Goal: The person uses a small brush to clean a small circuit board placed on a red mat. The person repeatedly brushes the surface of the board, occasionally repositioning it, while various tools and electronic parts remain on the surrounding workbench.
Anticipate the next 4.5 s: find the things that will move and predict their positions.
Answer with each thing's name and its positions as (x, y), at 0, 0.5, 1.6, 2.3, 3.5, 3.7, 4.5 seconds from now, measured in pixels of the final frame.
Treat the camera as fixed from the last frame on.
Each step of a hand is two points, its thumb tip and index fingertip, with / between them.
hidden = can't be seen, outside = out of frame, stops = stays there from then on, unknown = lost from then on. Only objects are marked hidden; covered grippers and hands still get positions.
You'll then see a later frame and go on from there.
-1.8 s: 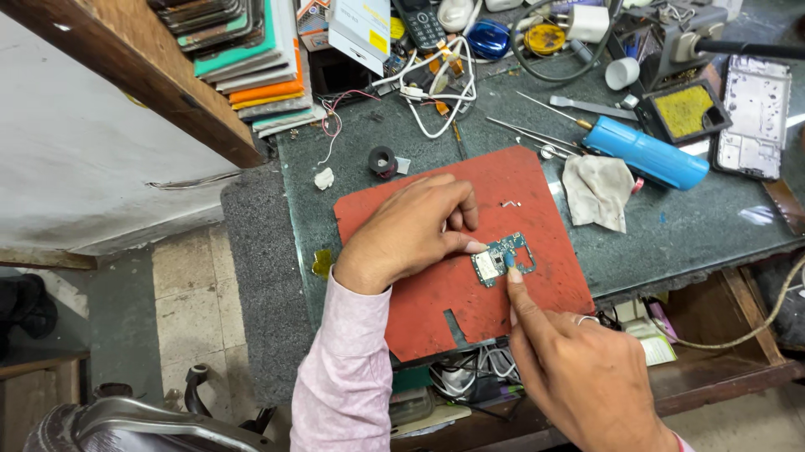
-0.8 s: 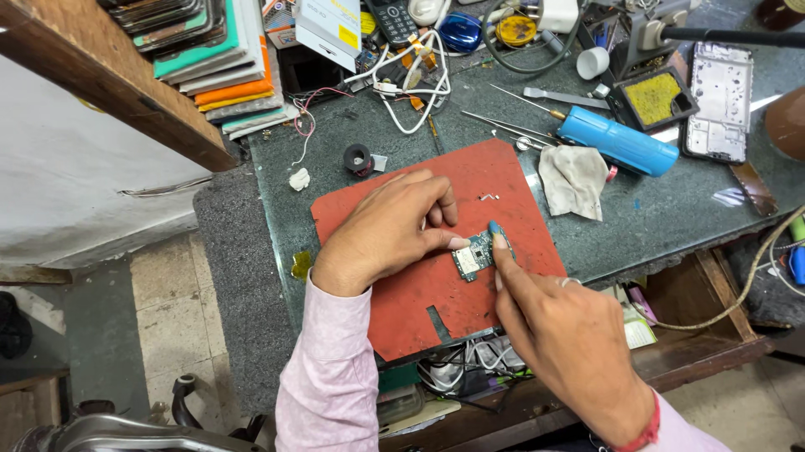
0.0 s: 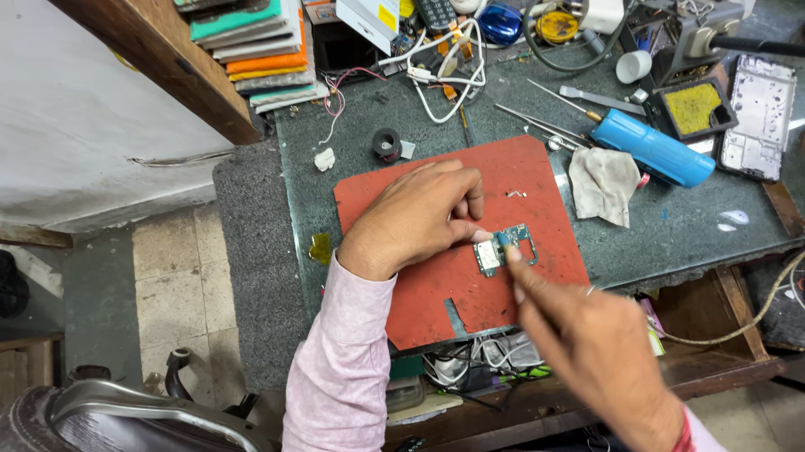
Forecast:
small blue-headed brush: (507, 242) (499, 251) (516, 264) (516, 273) (504, 245) stops
right hand: (525, 297)/(515, 245) (521, 303)/(509, 248) (531, 321)/(525, 268) (536, 328)/(531, 278) (521, 312)/(511, 258) stops

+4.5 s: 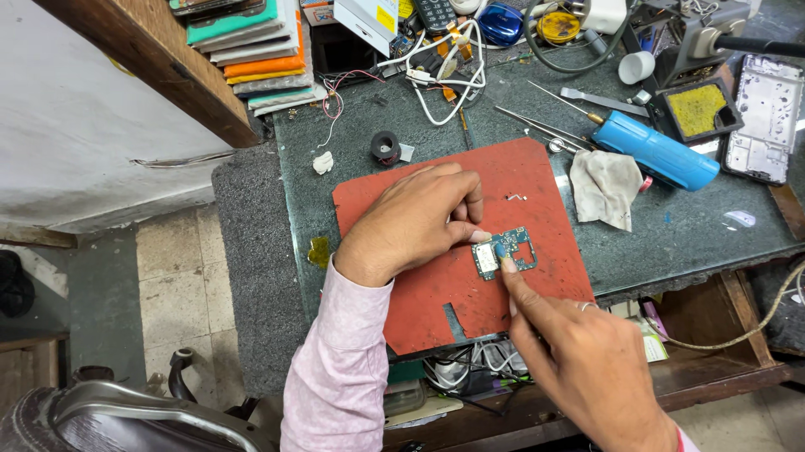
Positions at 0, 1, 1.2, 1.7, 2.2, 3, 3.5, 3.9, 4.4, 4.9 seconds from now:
small blue-headed brush: (502, 252) (501, 235) (506, 250) (510, 253) (507, 254) (504, 248) (506, 254) (504, 248) (506, 255) (508, 244)

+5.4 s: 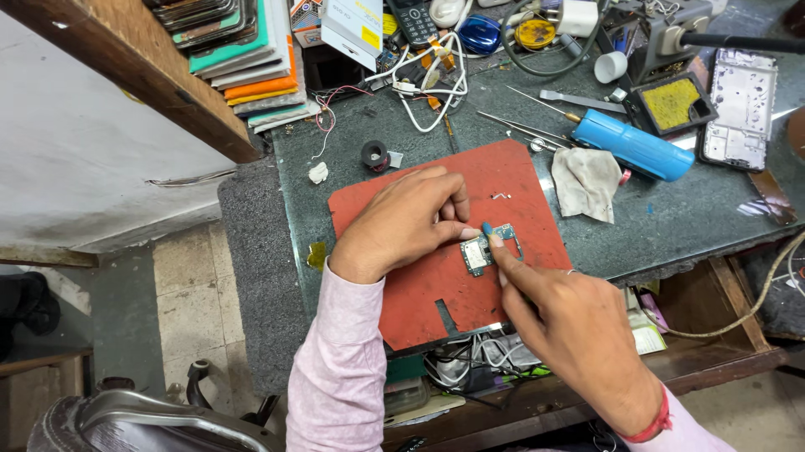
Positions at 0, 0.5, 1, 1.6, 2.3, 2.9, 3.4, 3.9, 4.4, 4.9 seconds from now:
small blue-headed brush: (488, 231) (484, 238) (488, 241) (485, 240) (489, 246) (489, 240) (491, 254) (487, 249) (486, 241) (487, 243)

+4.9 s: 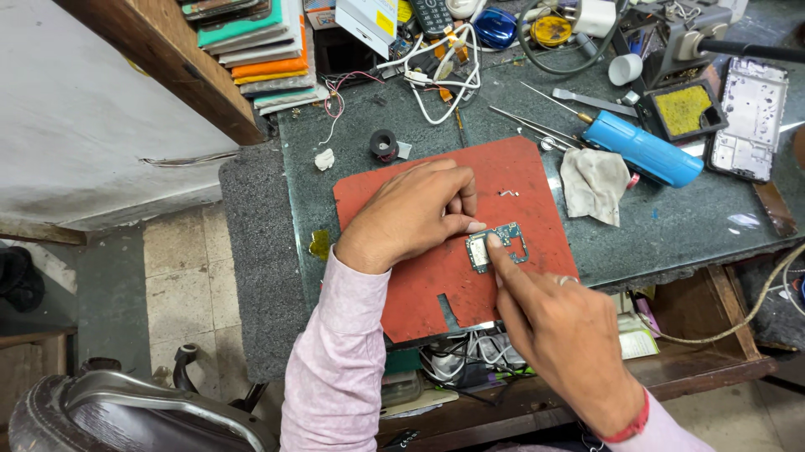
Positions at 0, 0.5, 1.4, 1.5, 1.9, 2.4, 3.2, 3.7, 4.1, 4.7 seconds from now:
small blue-headed brush: (492, 239) (492, 250) (489, 248) (497, 238) (494, 239) (500, 234) (502, 231) (508, 227) (491, 241) (506, 227)
right hand: (505, 293)/(492, 242) (502, 294)/(492, 242) (503, 289)/(492, 240) (506, 288)/(495, 239) (507, 286)/(496, 239) (508, 286)/(495, 237) (509, 282)/(496, 235) (511, 280)/(500, 231) (509, 279)/(498, 232) (517, 277)/(506, 232)

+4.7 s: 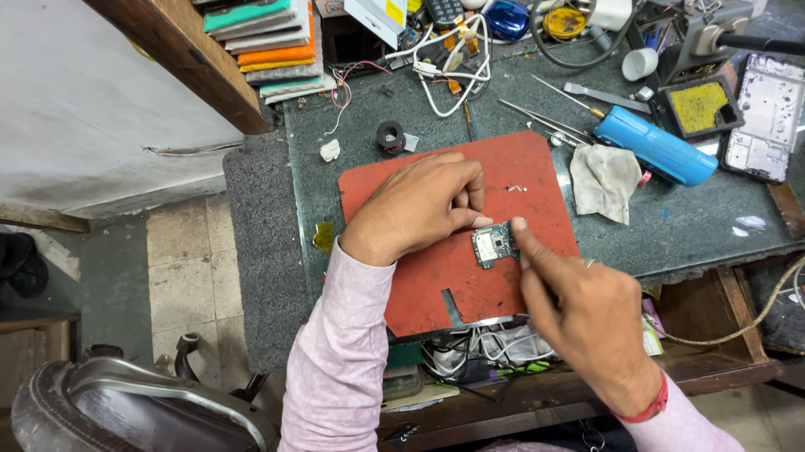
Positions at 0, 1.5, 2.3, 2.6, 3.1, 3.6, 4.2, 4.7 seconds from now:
small blue-headed brush: (516, 225) (511, 232) (509, 231) (509, 232) (507, 234) (503, 233) (504, 243) (495, 246)
right hand: (526, 276)/(516, 229) (518, 283)/(508, 234) (515, 279)/(504, 234) (519, 279)/(507, 235) (518, 280)/(509, 233) (518, 277)/(507, 231) (511, 286)/(504, 236) (507, 295)/(497, 244)

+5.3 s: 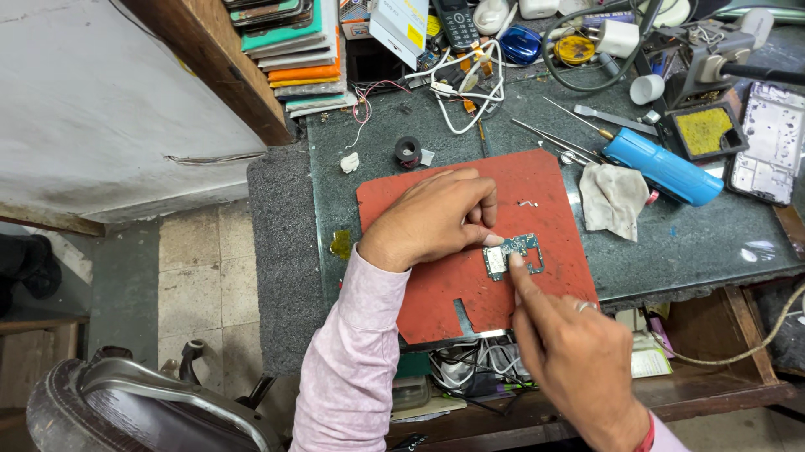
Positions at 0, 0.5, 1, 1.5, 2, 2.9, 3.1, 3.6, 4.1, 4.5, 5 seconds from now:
small blue-headed brush: (513, 259) (510, 263) (506, 257) (513, 242) (523, 242) (520, 253) (520, 245) (521, 239) (522, 259) (518, 262) (524, 245)
right hand: (520, 306)/(511, 256) (518, 307)/(508, 257) (516, 302)/(506, 254) (523, 294)/(514, 248) (527, 292)/(523, 245) (525, 300)/(520, 252) (524, 293)/(518, 245) (526, 289)/(521, 241) (523, 306)/(519, 255) (522, 303)/(518, 252) (529, 297)/(523, 249)

